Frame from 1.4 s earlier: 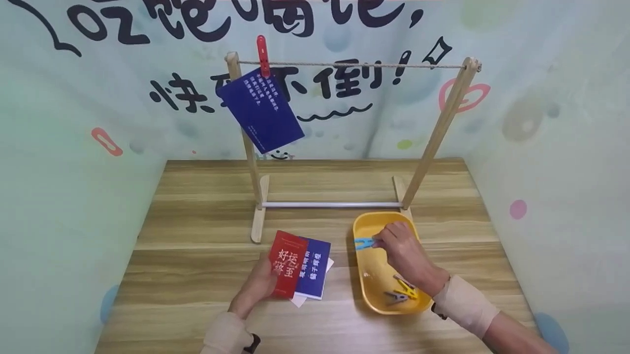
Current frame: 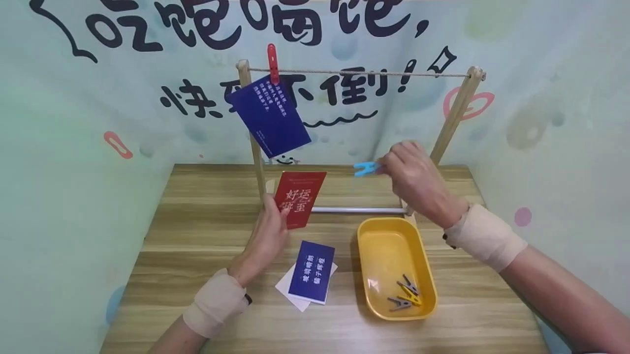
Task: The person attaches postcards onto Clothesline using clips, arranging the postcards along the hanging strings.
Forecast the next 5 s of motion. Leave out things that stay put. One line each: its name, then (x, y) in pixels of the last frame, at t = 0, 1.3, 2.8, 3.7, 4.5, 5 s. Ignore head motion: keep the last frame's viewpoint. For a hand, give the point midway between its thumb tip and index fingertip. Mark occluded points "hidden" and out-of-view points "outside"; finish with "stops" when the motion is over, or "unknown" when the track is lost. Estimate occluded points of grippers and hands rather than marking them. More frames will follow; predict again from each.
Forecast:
red postcard: (298, 200) (292, 127) (284, 112) (286, 117) (291, 115) (290, 112)
light blue clip: (366, 169) (334, 94) (310, 72) (308, 75) (310, 69) (311, 66)
left hand: (283, 197) (279, 125) (273, 109) (277, 113) (280, 123) (271, 128)
right hand: (375, 159) (346, 77) (319, 50) (317, 61) (307, 50) (314, 76)

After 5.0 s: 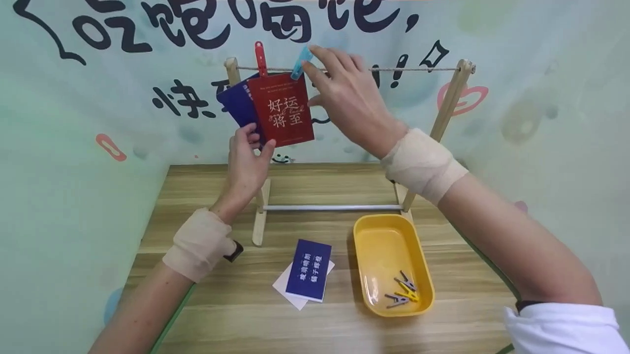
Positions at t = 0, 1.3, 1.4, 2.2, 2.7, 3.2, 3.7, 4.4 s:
left hand: (262, 127) (316, 180) (317, 182) (342, 220) (352, 242) (361, 262) (370, 274) (372, 279)
right hand: (302, 74) (351, 170) (353, 176) (375, 213) (381, 237) (383, 256) (393, 264) (400, 271)

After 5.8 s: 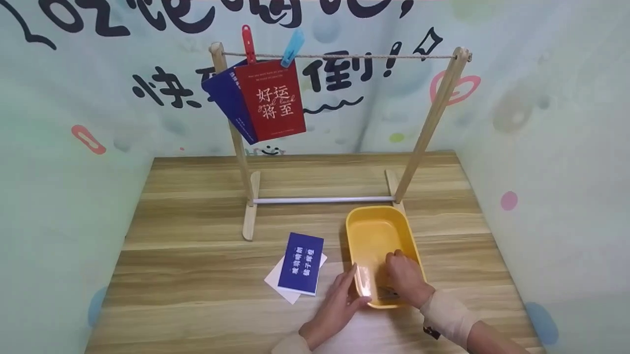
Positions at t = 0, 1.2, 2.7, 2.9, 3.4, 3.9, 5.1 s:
blue postcard with two lines of large characters: (301, 263) (301, 263) (296, 260) (295, 258) (301, 239) (309, 213) (317, 132)
gray clip: hidden (376, 238) (353, 217) (353, 217) (353, 210) (356, 188) (362, 104)
left hand: (360, 272) (289, 241) (283, 253) (281, 249) (287, 233) (294, 210) (303, 132)
right hand: (390, 263) (370, 228) (347, 208) (347, 208) (348, 201) (349, 175) (357, 85)

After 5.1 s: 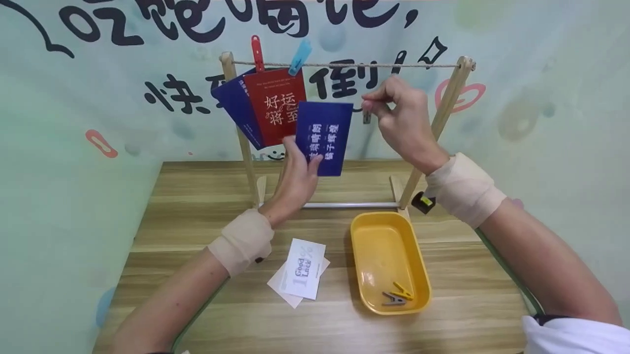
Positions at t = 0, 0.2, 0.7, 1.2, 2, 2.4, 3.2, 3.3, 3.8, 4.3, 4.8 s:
blue postcard with two lines of large characters: (323, 139) (322, 128) (318, 115) (315, 107) (318, 112) (318, 113) (320, 110) stops
gray clip: (367, 111) (363, 95) (354, 56) (341, 53) (338, 67) (338, 70) (338, 62) stops
left hand: (309, 138) (310, 128) (307, 113) (307, 109) (309, 113) (306, 116) (301, 130) (299, 132) (307, 152) (323, 178) (336, 205)
right hand: (362, 93) (359, 76) (352, 33) (340, 26) (333, 42) (334, 47) (363, 61) (366, 68) (378, 106) (390, 154) (391, 186)

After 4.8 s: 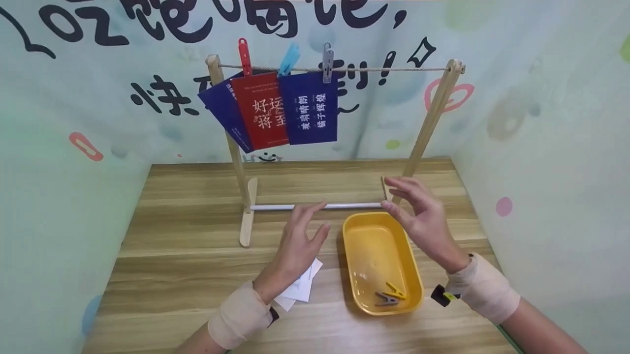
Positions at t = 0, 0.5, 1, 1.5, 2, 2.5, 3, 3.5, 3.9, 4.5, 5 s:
yellow clip: (394, 292) (394, 292) (394, 292) (394, 292) (394, 292) hidden hidden hidden hidden (384, 281) (384, 279)
left hand: (328, 206) (341, 225) (356, 248) (358, 258) (359, 268) stops
right hand: (382, 186) (375, 209) (369, 234) (374, 249) (382, 267) (386, 273) (388, 276) (387, 276) (387, 272) (382, 267) (381, 266)

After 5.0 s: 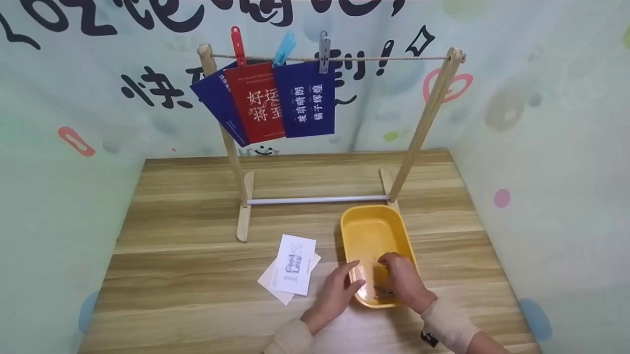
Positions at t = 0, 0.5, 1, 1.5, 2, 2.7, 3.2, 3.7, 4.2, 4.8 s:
yellow clip: (383, 272) (379, 275) (378, 275) (380, 274) (379, 275) (370, 257) (370, 235) (359, 227) (355, 222) (357, 221)
left hand: (359, 263) (360, 263) (360, 263) (359, 262) (357, 260) (327, 254) (291, 251) (266, 251) (262, 262) (268, 254)
right hand: (380, 259) (378, 264) (371, 261) (374, 259) (372, 257) (365, 239) (368, 217) (358, 210) (354, 206) (356, 204)

